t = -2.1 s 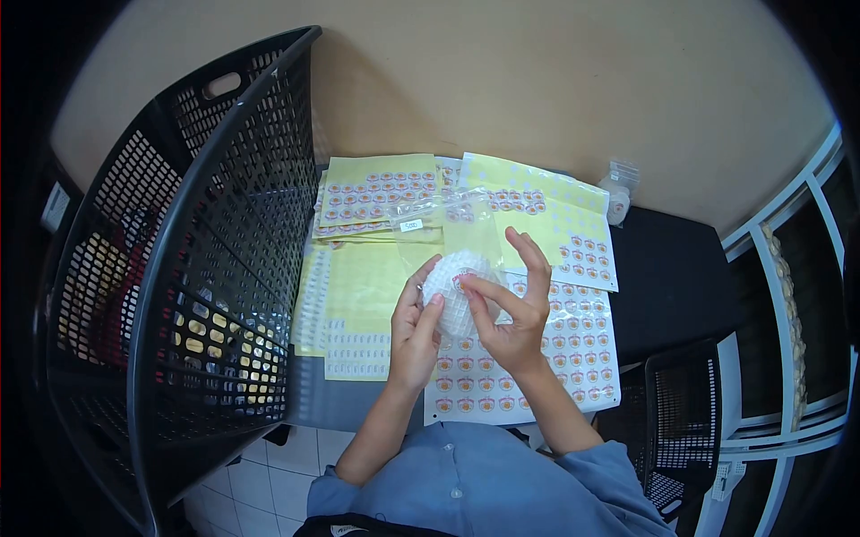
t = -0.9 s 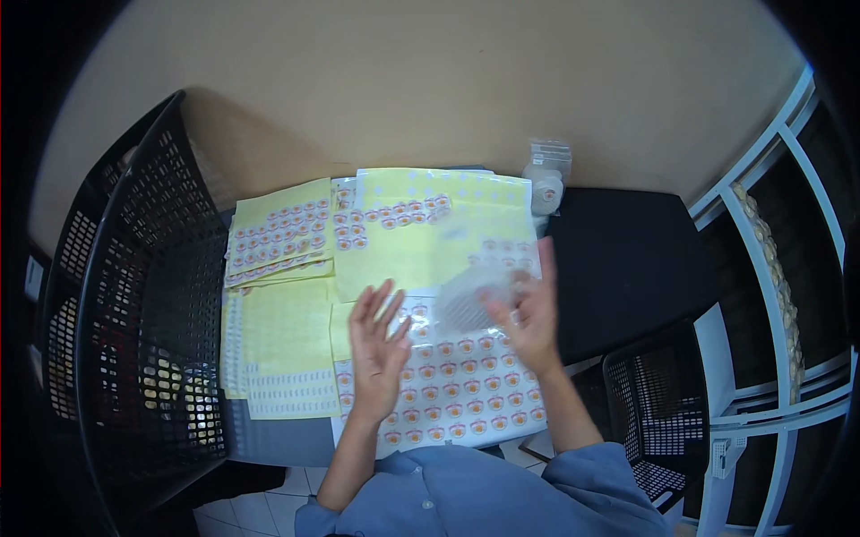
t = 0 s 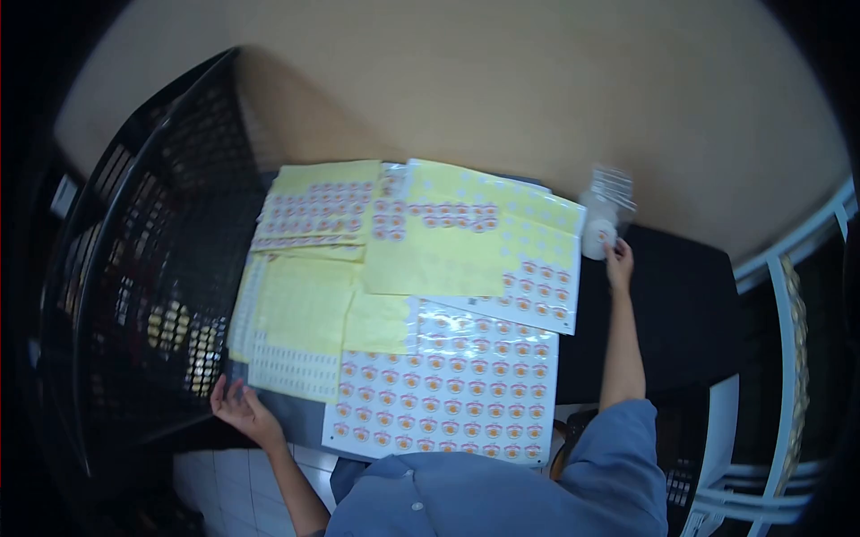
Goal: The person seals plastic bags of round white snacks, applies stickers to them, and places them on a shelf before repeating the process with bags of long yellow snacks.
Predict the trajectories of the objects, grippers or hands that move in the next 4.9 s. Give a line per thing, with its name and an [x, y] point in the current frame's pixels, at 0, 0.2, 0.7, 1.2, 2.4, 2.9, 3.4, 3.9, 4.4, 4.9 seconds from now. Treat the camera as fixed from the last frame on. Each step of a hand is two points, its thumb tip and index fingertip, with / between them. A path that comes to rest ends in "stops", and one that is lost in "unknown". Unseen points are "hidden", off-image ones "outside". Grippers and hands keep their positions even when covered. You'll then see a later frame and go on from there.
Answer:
clear bag of round white snacks: [599, 234] [603, 239] [516, 266] [516, 266] [590, 247] [621, 267] [625, 333] [633, 342] [660, 399] outside
clear bag of round white snacks: hidden hidden hidden hidden hidden [609, 247] [630, 299] [638, 323] [669, 385] outside
left hand: [245, 391]/[218, 387] [244, 394]/[229, 401] [217, 430]/[232, 427] [253, 433]/[242, 438] [425, 383]/[415, 370] [449, 379]/[444, 366] [633, 319]/[625, 250] [644, 332]/[643, 311] [676, 395]/[684, 372] outside/[644, 528]
right hand: [604, 242]/[616, 239] [612, 247]/[627, 242] [603, 100]/[600, 87] [266, 29]/[260, 24] [605, 217]/[607, 202] [639, 243]/[639, 237] [653, 312]/[652, 309] [666, 331]/[657, 337] [702, 395]/[693, 385] outside

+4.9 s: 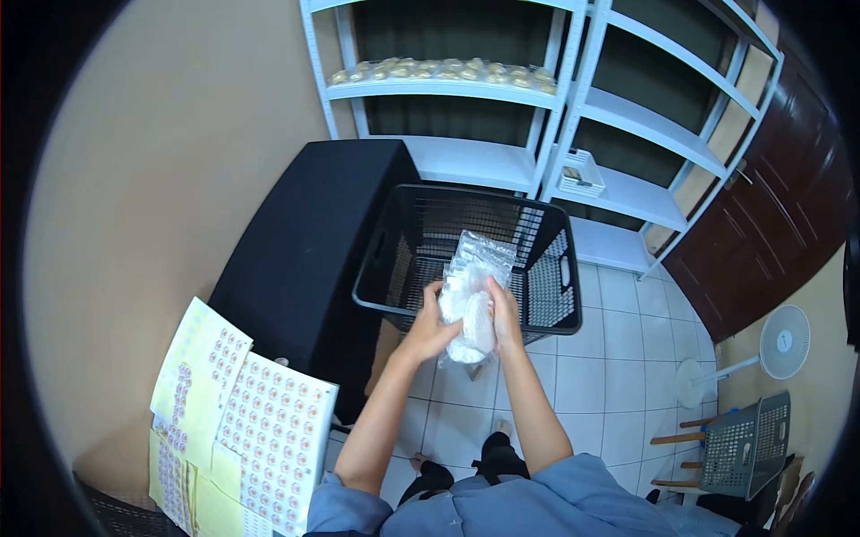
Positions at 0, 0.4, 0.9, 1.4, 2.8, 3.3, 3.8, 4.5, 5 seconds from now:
clear bag of round white snacks: [478, 318] [619, 334] [660, 302] [648, 204] [579, 84] stops
clear bag of round white snacks: hidden hidden hidden hidden [598, 116] [610, 98] [586, 97] stops
clear bag of round white snacks: hidden hidden [649, 306] [634, 212] [609, 138] [616, 135] [609, 140] [619, 111] [610, 81]
clear bag of round white snacks: [462, 301] [609, 317] [648, 285] [630, 196] hidden hidden hidden [603, 111] [600, 119]
left hand: [464, 320]/[441, 285] [614, 340]/[602, 319] [655, 303]/[642, 292] [636, 207]/[627, 202] [610, 129]/[595, 127] [615, 126]/[603, 124] [611, 131]/[595, 128] [619, 119]/[601, 114] [612, 125]/[599, 121]
right hand: [492, 278]/[482, 281] [639, 299]/[631, 305] [671, 290]/[662, 288] [657, 197]/[650, 195] [595, 78]/[587, 82] [623, 104]/[616, 101] [594, 97]/[590, 93] [625, 111]/[618, 105] [614, 82]/[615, 80]

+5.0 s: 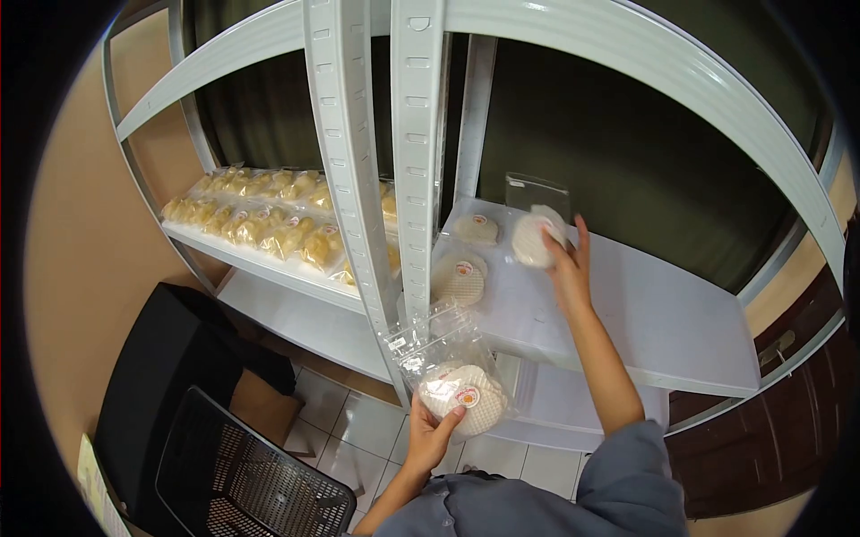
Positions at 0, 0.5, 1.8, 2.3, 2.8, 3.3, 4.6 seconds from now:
clear bag of round white snacks: [537, 232] [520, 240] [520, 241] [520, 241] [520, 241] [520, 241] hidden
clear bag of round white snacks: [464, 392] [481, 392] [514, 290] [513, 292] [513, 292] [513, 292] hidden
clear bag of round white snacks: [441, 380] [460, 379] [457, 380] [518, 239] [508, 226] hidden hidden
left hand: [461, 407]/[441, 378] [479, 407]/[460, 376] [462, 397]/[447, 374] [488, 412]/[461, 371] [459, 421]/[460, 397] [443, 437]/[432, 412] unknown
right hand: [547, 236]/[562, 219] [523, 236]/[538, 226] [534, 285]/[551, 269] [537, 238]/[564, 198] [474, 220]/[499, 213] [489, 371]/[506, 368] unknown

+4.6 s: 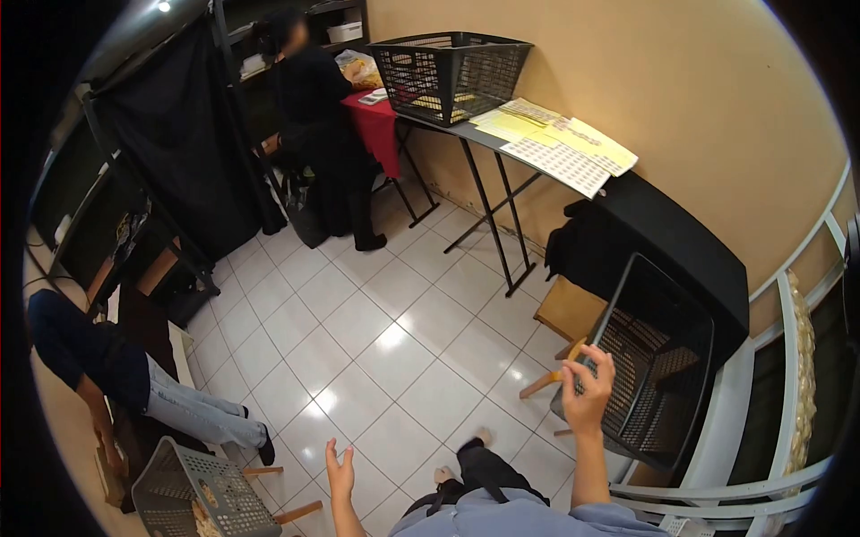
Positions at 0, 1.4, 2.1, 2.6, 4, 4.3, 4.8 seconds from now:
clear bag of long yellow snacks: hidden [410, 65] [420, 101] [443, 18] [527, 101] [519, 97] [512, 91]
left hand: [352, 449]/[335, 439] [375, 142]/[367, 140] [381, 143]/[373, 144] [405, 134]/[405, 136] [527, 97]/[525, 92] [521, 90]/[519, 84] [515, 86]/[513, 77]
right hand: [570, 370]/[569, 366] [425, 44]/[425, 42] [434, 105]/[441, 103] outside [536, 94]/[537, 94] [526, 92]/[527, 91] [518, 86]/[519, 85]

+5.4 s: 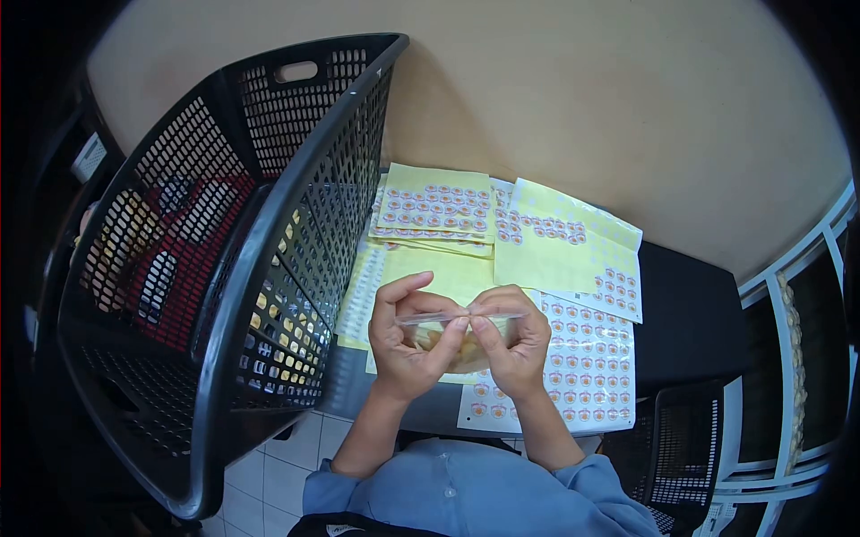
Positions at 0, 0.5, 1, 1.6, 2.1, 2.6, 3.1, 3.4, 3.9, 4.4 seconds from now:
clear bag of long yellow snacks: [457, 344] [481, 345] [501, 346] [496, 347] [474, 345] [446, 341] [452, 343] [458, 349] [446, 420] [374, 422]
left hand: [460, 318]/[427, 276] [484, 324]/[446, 286] [499, 329]/[460, 292] [494, 333]/[451, 292] [436, 328]/[434, 321] [436, 321]/[431, 318] [446, 325]/[444, 318] [450, 328]/[448, 321] [439, 408]/[433, 401] [351, 383]/[366, 390]
right hand: [473, 322]/[478, 315] [504, 322]/[504, 314] [535, 317]/[531, 313] [540, 314]/[537, 311] [528, 314]/[524, 308] [466, 329]/[469, 324] [469, 327]/[472, 326] [472, 327]/[476, 327] [454, 407]/[459, 402] [406, 339]/[409, 311]

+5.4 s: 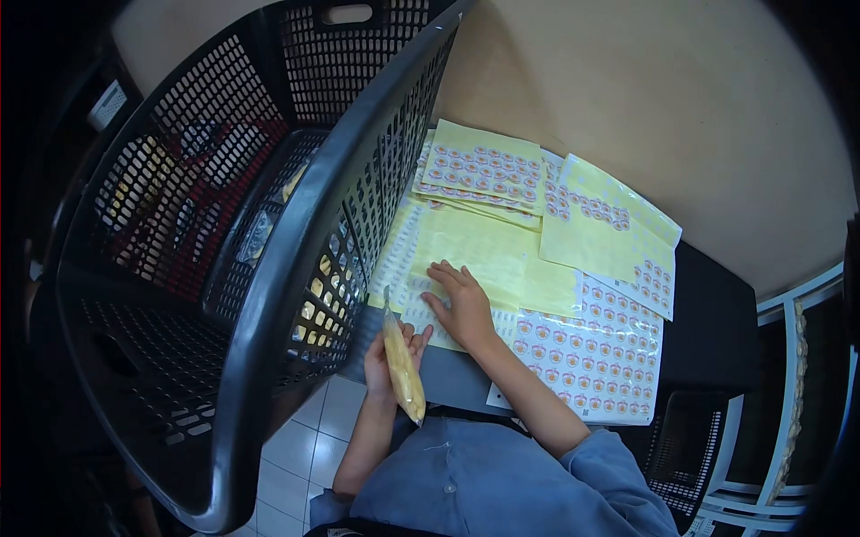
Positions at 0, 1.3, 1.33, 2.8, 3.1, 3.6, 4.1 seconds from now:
clear bag of long yellow snacks: [403, 365] [479, 330] [487, 326] [573, 331] [571, 320] [516, 282] [534, 210]
small white label sticker: hidden [581, 291] [583, 292] [565, 312] [568, 304] hidden hidden
left hand: [385, 328]/[400, 333] [449, 304]/[463, 293] [457, 302]/[472, 292] [557, 316]/[564, 309] [554, 300]/[557, 307] [497, 223]/[511, 233] [537, 192]/[549, 198]
right hand: [428, 297]/[433, 272] [584, 292]/[587, 290] [585, 293]/[588, 289] [577, 315]/[606, 279] [587, 309]/[608, 282] [578, 219]/[578, 210] [573, 218]/[573, 214]

